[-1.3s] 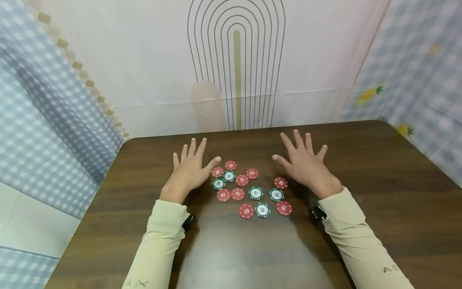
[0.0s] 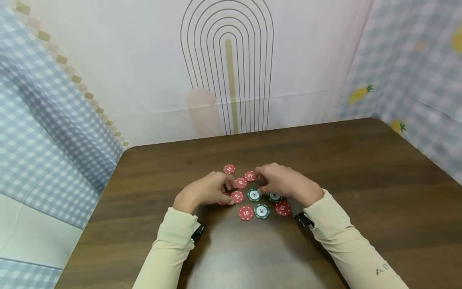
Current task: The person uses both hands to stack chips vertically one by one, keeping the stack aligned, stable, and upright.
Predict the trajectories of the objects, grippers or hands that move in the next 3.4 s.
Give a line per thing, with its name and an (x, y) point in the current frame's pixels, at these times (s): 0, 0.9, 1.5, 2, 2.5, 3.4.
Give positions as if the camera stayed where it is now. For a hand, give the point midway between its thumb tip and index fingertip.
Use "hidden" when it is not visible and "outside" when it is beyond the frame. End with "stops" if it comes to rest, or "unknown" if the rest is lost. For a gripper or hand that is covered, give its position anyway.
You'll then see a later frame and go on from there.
green poker chip: (254, 195) (253, 194) (253, 194) (247, 192) (244, 193) (243, 194)
left hand: (235, 196) (237, 197) (237, 198) (242, 197) stops
right hand: (257, 186) (254, 197) (254, 195) (250, 193) (246, 195) (250, 188)

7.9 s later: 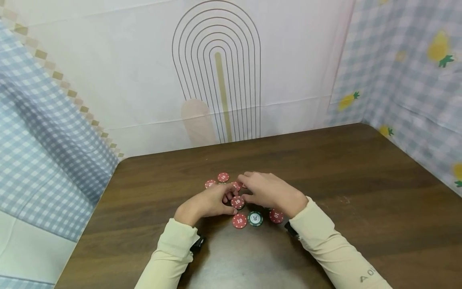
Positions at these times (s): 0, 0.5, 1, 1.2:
right hand: (244, 193) (255, 173) (266, 189) (268, 199)

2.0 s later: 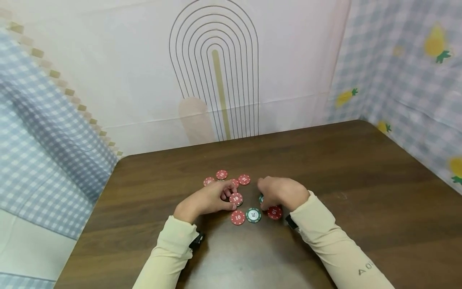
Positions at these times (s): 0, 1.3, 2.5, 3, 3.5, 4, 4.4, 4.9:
green poker chip: (263, 200) (250, 186) (235, 198) stops
right hand: (266, 201) (250, 187) (237, 199) (248, 190) (275, 209) (276, 215) (277, 212) (274, 208)

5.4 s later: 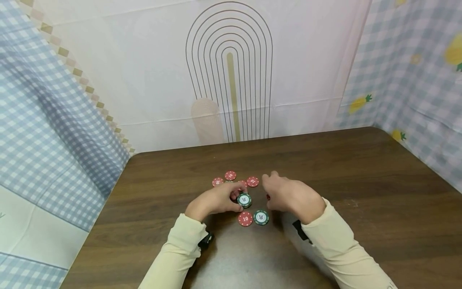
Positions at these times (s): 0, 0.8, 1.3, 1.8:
red poker chip: (269, 197) (244, 194) (243, 198) (243, 199)
right hand: (269, 197) (247, 196) (246, 198) (248, 195)

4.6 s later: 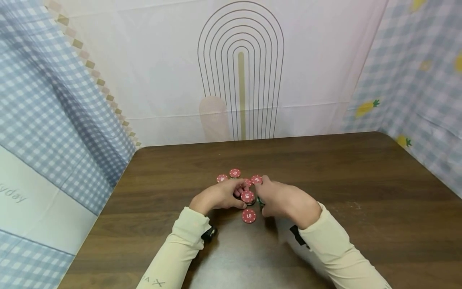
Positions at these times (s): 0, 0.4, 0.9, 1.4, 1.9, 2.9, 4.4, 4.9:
green poker chip: (261, 201) (255, 193) (247, 189) (247, 194) stops
red poker chip: (249, 216) (249, 216) (249, 216) (249, 216) (249, 216) (249, 216) (249, 218) (253, 206)
right hand: (264, 201) (260, 195) (250, 192) (249, 195) (250, 197) (260, 202) (257, 221) (258, 205)

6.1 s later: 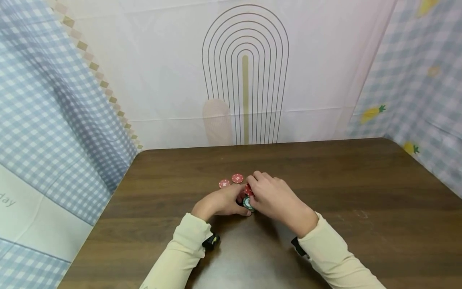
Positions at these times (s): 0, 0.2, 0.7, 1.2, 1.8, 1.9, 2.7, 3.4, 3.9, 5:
red poker chip: (249, 190) (247, 193) (246, 197) (248, 202) stops
red poker chip: (260, 185) (260, 185) (260, 185) (260, 185) (260, 185) (260, 185) (261, 192) (265, 193) (266, 191) (254, 184)
right hand: (256, 192) (254, 196) (251, 197) (251, 200) (262, 183) (261, 183) (263, 193) (270, 196) (269, 193) (256, 184)

